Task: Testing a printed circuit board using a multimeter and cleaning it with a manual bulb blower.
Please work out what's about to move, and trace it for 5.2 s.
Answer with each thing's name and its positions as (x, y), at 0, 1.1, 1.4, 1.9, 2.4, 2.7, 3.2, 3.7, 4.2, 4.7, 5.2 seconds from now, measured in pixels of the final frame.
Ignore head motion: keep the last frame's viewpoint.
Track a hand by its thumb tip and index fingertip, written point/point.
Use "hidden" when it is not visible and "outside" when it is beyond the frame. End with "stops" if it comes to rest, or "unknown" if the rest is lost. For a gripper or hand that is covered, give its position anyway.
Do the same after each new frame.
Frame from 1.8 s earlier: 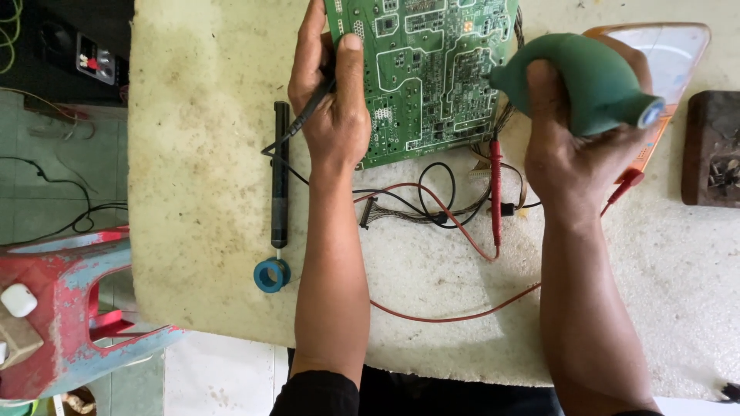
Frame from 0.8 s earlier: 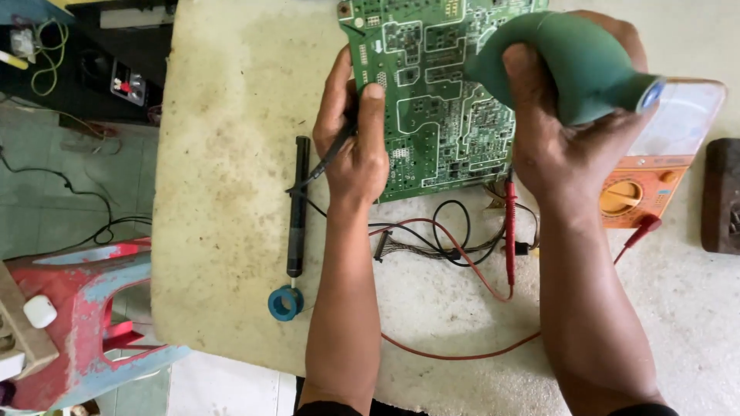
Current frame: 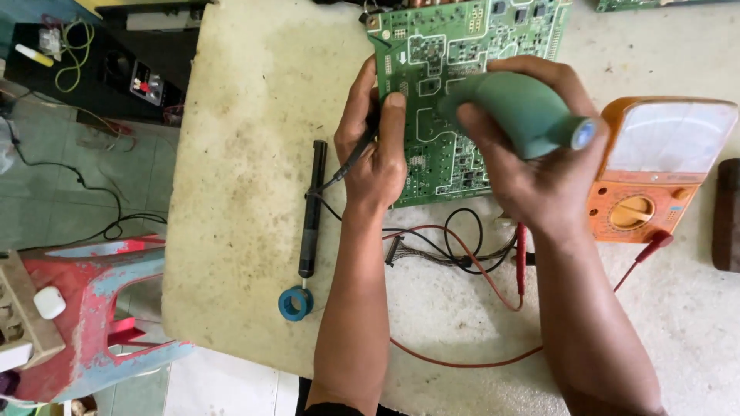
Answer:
green circuit board with AV sockets: (451, 98) (468, 102) (496, 88) (513, 165) (485, 141) (461, 139) (470, 155) (471, 147) (478, 141) (479, 137) (479, 130)
green rubber bulb blower: (518, 113) (578, 163) (675, 171) (719, 181) (638, 200) outside (632, 146) (656, 138) (654, 159) (594, 172) (561, 174)
black test lead with probe: (341, 173) (349, 163) (369, 206) (352, 210) (317, 104) stops
left hand: (395, 102)/(371, 61) (399, 102)/(381, 57) (434, 134)/(392, 116) (384, 160)/(414, 113) (423, 146)/(419, 68) (411, 133)/(412, 85) (420, 145)/(428, 96) (424, 147)/(425, 86) stops
right hand: (463, 110)/(497, 70) (535, 166)/(567, 132) (701, 188)/(622, 135) outside/(655, 117) (614, 193)/(604, 199) (685, 181)/outside (569, 154)/(643, 110) (591, 139)/(620, 118) (592, 172)/(653, 128) (537, 204)/(569, 143) (503, 198)/(547, 135)

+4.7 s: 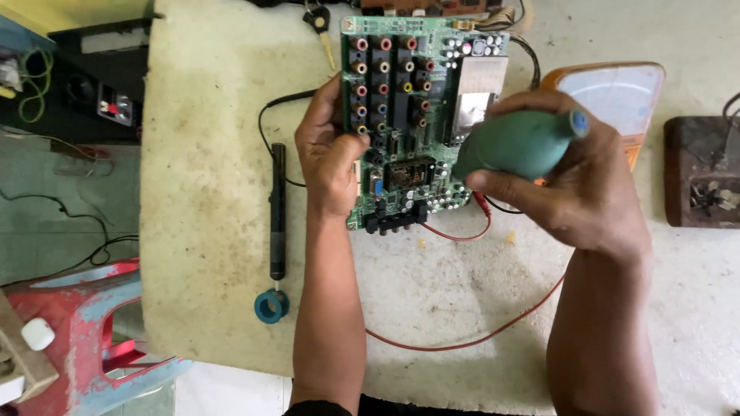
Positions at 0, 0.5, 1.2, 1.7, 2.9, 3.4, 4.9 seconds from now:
green rubber bulb blower: (520, 143) (483, 149) (450, 182) (468, 193) (506, 175) (458, 158) outside
left hand: (362, 138)/(355, 77) (364, 134)/(356, 74) (364, 133)/(355, 75) (366, 136)/(357, 76) (363, 136)/(357, 78) (363, 137)/(360, 74) (347, 129)/(354, 74)
right hand: (472, 181)/(495, 117) (433, 179)/(466, 112) (411, 198)/(424, 156) (435, 223)/(436, 177) (469, 212)/(471, 153) (417, 173)/(441, 125) outside

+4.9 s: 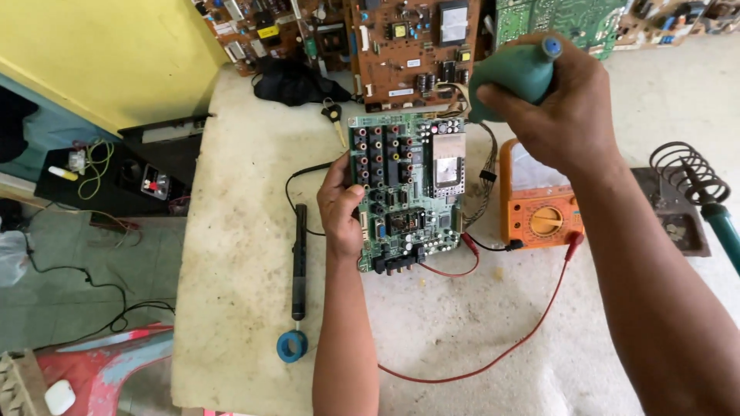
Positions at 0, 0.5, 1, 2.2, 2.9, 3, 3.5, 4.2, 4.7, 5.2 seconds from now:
green rubber bulb blower: (512, 79) (519, 196) (459, 124) (496, 230) (484, 143) (482, 128) (469, 248) (460, 197) (455, 253) (438, 247)
right hand: (482, 90)/(501, 62) (488, 203)/(511, 175) (430, 139)/(449, 101) (471, 236)/(491, 205) unknown

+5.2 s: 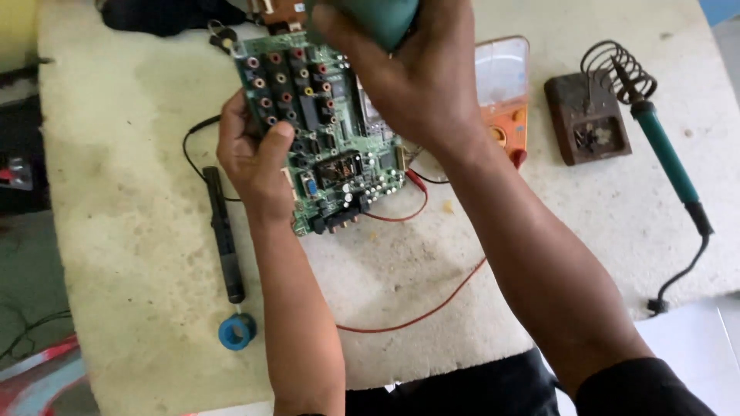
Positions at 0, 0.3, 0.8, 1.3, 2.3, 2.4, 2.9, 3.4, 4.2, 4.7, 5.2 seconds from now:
green circuit board with AV sockets: (326, 129) (322, 121) (331, 123) (334, 130) (332, 131) (329, 133) (337, 117) (332, 128) (342, 155) stops
green rubber bulb blower: (390, 187) (374, 186) (386, 162) (381, 9) (340, 34) (352, 79) (361, 196) (398, 190) (442, 183) (443, 197) (534, 192)
left hand: (283, 121)/(263, 84) (282, 124)/(260, 85) (286, 123)/(263, 81) (252, 124)/(274, 92) (251, 121)/(267, 86) (246, 121)/(266, 86) (242, 122)/(266, 81) (258, 112)/(266, 83) (362, 256)/(324, 228) (359, 283)/(333, 256) (358, 280)/(333, 254)

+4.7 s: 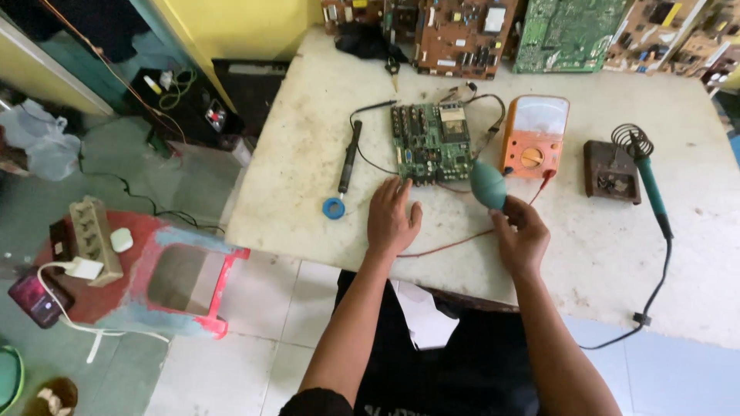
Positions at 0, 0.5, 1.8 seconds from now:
green rubber bulb blower: (488, 185) (552, 201) (554, 204)
left hand: (417, 204)/(410, 180) (417, 205)/(409, 182) (406, 185)/(399, 176)
right hand: (497, 213)/(513, 198) (541, 221)/(551, 212) (464, 163)/(477, 161)

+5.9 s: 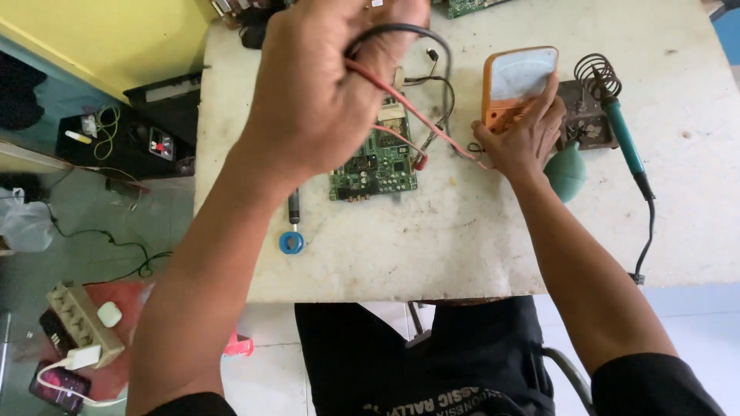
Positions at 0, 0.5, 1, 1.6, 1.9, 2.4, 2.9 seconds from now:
orange analog multimeter: (517, 95) (505, 127) (523, 118) stops
red test lead with probe: (405, 102) (568, 120) (616, 144) (518, 72) (490, 70) (474, 38) (464, 39)
black test lead with probe: (439, 46) (520, 124) (589, 123) (457, 105) (474, 124) (483, 99) (471, 103)
left hand: (415, 19)/(422, 14) (470, 49)/outside (434, 56)/(442, 8) (422, 47)/outside (474, 29)/outside (452, 71)/(447, 49) (443, 135)/(444, 108)
right hand: (481, 126)/(557, 77) (477, 147)/(547, 99) (612, 127)/(655, 16) (516, 157)/(496, 144) (464, 164)/(494, 120) (441, 156)/(452, 138) (447, 164)/(452, 138)

